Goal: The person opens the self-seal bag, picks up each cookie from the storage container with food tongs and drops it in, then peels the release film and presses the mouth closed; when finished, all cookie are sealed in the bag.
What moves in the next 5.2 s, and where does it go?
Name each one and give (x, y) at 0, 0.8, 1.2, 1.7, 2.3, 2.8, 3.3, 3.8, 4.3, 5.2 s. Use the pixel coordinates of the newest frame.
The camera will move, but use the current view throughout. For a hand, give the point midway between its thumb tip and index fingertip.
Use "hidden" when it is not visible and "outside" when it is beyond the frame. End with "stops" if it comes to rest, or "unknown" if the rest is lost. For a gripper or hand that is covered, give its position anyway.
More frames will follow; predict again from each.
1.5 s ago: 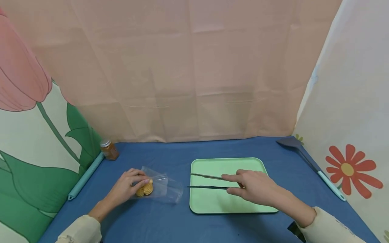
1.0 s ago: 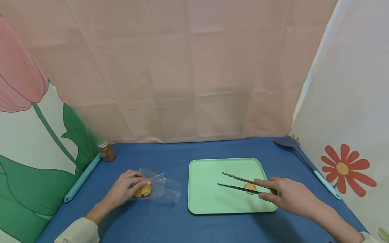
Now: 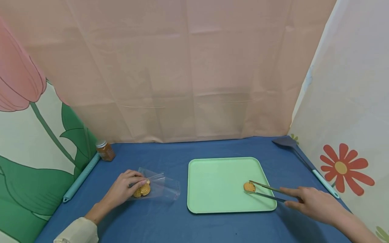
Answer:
black metal food tongs: (278, 195) (280, 196) (278, 193) (270, 190) (254, 188) (236, 189) (220, 191) (210, 192) (204, 191) (180, 186)
round golden cookie: (249, 188) (250, 187) (247, 185) (240, 182) (223, 180) (204, 184) (187, 189) (177, 191) (173, 191) (153, 186)
right hand: (278, 198) (280, 199) (278, 198) (270, 195) (253, 191) (235, 190) (217, 192) (207, 193) (200, 192) (179, 188)

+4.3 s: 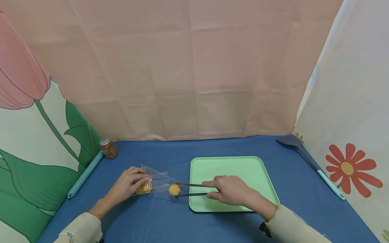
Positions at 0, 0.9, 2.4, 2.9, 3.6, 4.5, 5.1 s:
black metal food tongs: (205, 190) (182, 185) (172, 183) (170, 182) (180, 182) (242, 176) (288, 178)
round golden cookie: (174, 190) (155, 184) (148, 181) (147, 181) hidden hidden hidden
right hand: (202, 191) (181, 187) (170, 184) (168, 184) (182, 185) (243, 180) (289, 180)

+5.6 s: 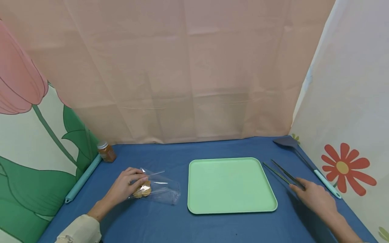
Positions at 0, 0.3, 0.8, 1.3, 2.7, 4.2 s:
black metal food tongs: (288, 178) (285, 177) (281, 177) (288, 188) stops
left hand: (144, 179) (145, 180) (145, 180) (146, 181) (145, 182) (172, 171)
right hand: (289, 183) (287, 183) (283, 187) (277, 172) (176, 186) (176, 173)

